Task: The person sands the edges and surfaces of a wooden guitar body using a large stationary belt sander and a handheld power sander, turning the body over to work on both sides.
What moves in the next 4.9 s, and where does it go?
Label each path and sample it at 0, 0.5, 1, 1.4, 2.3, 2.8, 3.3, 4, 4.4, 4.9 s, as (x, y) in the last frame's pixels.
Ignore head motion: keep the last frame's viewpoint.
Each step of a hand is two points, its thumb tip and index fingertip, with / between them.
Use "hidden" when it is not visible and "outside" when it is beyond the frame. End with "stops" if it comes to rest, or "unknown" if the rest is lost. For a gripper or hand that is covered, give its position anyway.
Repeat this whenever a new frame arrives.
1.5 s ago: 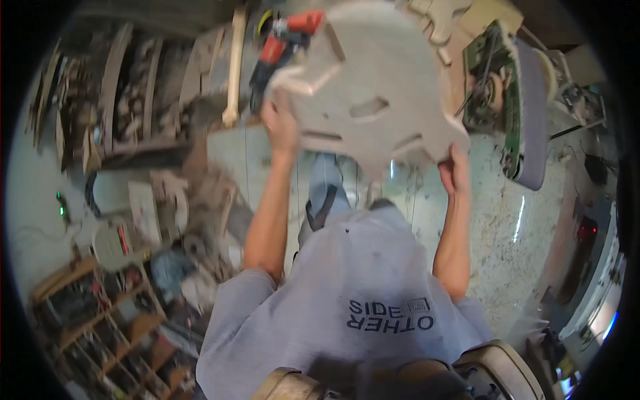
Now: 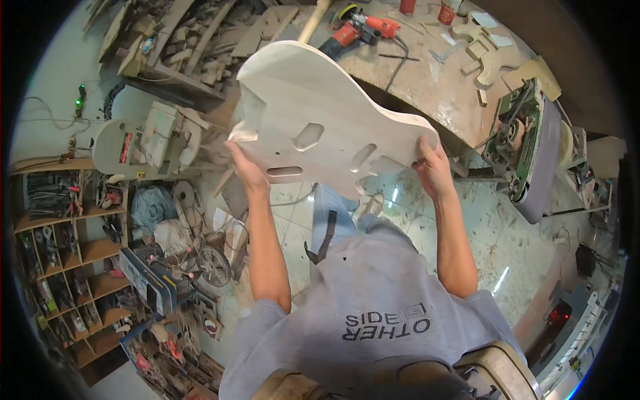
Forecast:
wooden guitar body: (325, 122) (415, 95) (598, 170) (580, 190) (544, 158) (550, 179) (550, 177) (549, 174) (555, 180) (544, 169)
left hand: (224, 143)/(240, 130) (260, 68)/(291, 54) (426, 8)/(470, 7) (549, 75)/(561, 72) (532, 93)/(528, 88) (544, 118)/(544, 110) (546, 122)/(545, 109) (543, 120)/(539, 106) (552, 131)/(547, 117) (535, 109)/(524, 99)
right hand: (427, 134)/(418, 122) (551, 202)/(540, 161) unknown

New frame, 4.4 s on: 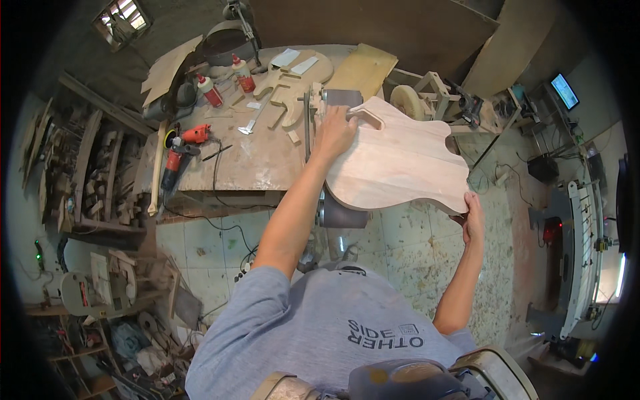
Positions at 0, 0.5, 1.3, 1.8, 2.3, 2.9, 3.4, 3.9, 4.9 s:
wooden guitar body: (394, 157) (369, 159) (305, 156) (288, 152) (294, 151) (323, 155) (374, 162) (395, 168) (392, 163)
left hand: (354, 118)/(347, 108) (321, 116)/(311, 115) (263, 110)/(246, 121) (246, 109)/(241, 116) (251, 108)/(245, 115) (278, 106)/(273, 111) (336, 109)/(328, 100) (373, 112)/(368, 103) (372, 110)/(363, 100)
right hand: (467, 193)/(461, 192) (445, 181)/(441, 187) (370, 135)/(375, 137) (350, 129)/(355, 130) (355, 129)/(360, 133) (386, 138)/(389, 140) (437, 170)/(437, 170) (458, 190)/(459, 184) (458, 187)/(460, 181)

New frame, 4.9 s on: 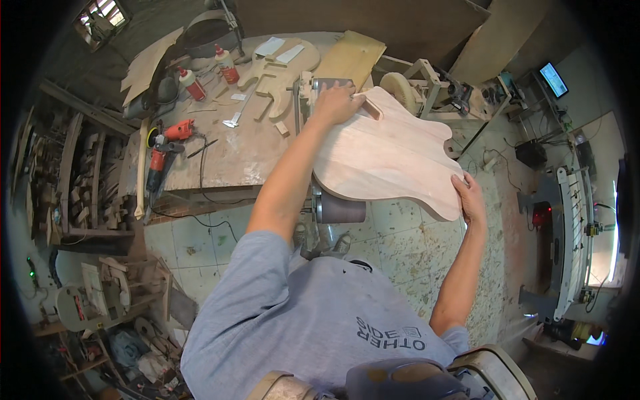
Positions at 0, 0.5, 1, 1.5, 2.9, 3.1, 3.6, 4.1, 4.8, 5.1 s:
wooden guitar body: (386, 153) (390, 153) (355, 148) (303, 141) (336, 144) (354, 147) (393, 151) (385, 149) (386, 149) (362, 146)
left hand: (364, 99)/(355, 88) (363, 102)/(353, 89) (308, 98)/(303, 100) (247, 100)/(239, 116) (286, 93)/(280, 100) (307, 94)/(303, 96) (353, 97)/(347, 91) (344, 93)/(341, 89) (339, 92)/(336, 87) (311, 87)/(307, 84)
right hand: (454, 176)/(455, 169) (458, 167)/(458, 161) (423, 137)/(428, 146) (366, 114)/(375, 119) (403, 130)/(408, 138) (422, 137)/(425, 146) (454, 146)/(453, 153) (449, 144)/(449, 152) (448, 144)/(448, 152) (428, 136)/(432, 143)

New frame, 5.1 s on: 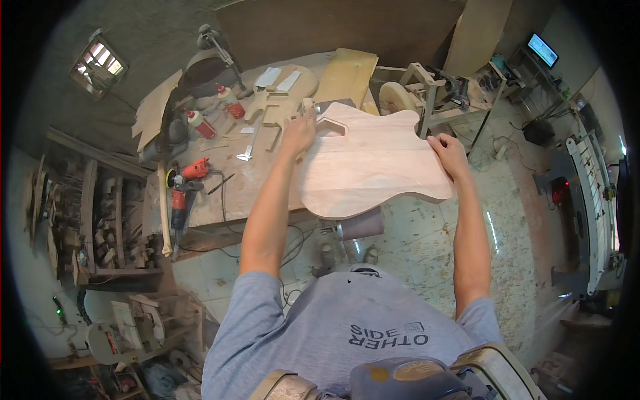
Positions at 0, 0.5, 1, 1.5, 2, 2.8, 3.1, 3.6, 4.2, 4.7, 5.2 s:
wooden guitar body: (370, 161) (318, 164) (298, 166) (291, 164) (294, 164) (319, 168) (337, 166) (371, 166) (397, 163) stops
left hand: (312, 113)/(309, 110) (270, 125)/(266, 135) (245, 129)/(242, 136) (240, 127)/(236, 136) (242, 129)/(239, 138) (264, 128)/(259, 136) (283, 125)/(279, 131) (324, 122)/(318, 117) (359, 117)/(349, 108) (362, 115)/(351, 105) (365, 115)/(356, 106)
right hand: (430, 138)/(436, 145) (379, 135)/(387, 138) (353, 134)/(362, 136) (342, 135)/(352, 137) (347, 133)/(355, 135) (375, 135)/(382, 138) (395, 137)/(401, 142) (433, 148)/(438, 155) (461, 158)/(462, 165) (462, 158)/(464, 164) (466, 159)/(467, 165)

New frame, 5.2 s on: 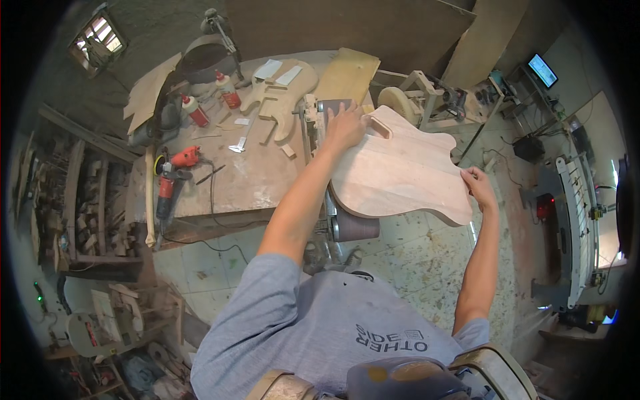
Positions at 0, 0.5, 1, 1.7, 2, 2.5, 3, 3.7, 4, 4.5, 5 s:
wooden guitar body: (398, 168) (364, 164) (320, 165) (304, 166) (341, 168) (433, 83) (479, 142) (510, 212) (511, 231) (512, 231) (528, 235)
left hand: (367, 117)/(358, 107) (317, 117)/(311, 112) (268, 120)/(260, 134) (254, 121)/(243, 136) (292, 121)/(280, 136) (207, 33)/(250, 21) (382, 151)/(380, 118) (434, 207)/(438, 171) (448, 230)/(442, 206) (454, 252)/(449, 243) (458, 256)/(462, 248)
right hand: (461, 170)/(461, 176) (428, 155)/(429, 160) (384, 145)/(389, 145) (370, 146)/(375, 147) (406, 151)/(407, 156) (550, 151)/(563, 143) (546, 171)/(559, 165) unknown

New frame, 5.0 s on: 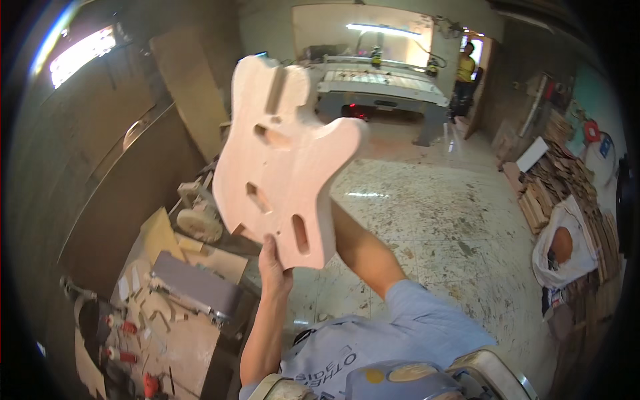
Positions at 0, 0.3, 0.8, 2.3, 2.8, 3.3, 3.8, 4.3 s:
wooden guitar body: (280, 165) (278, 161) (267, 164) (221, 163) (207, 174) (208, 306) (200, 287) (191, 300)
left hand: (263, 235)/(275, 226) (261, 230)/(273, 220) (261, 224)/(254, 225) (205, 240)/(207, 237) (217, 250)/(247, 233) (154, 346)/(154, 322) (152, 322)/(156, 308) (157, 344)/(156, 330)

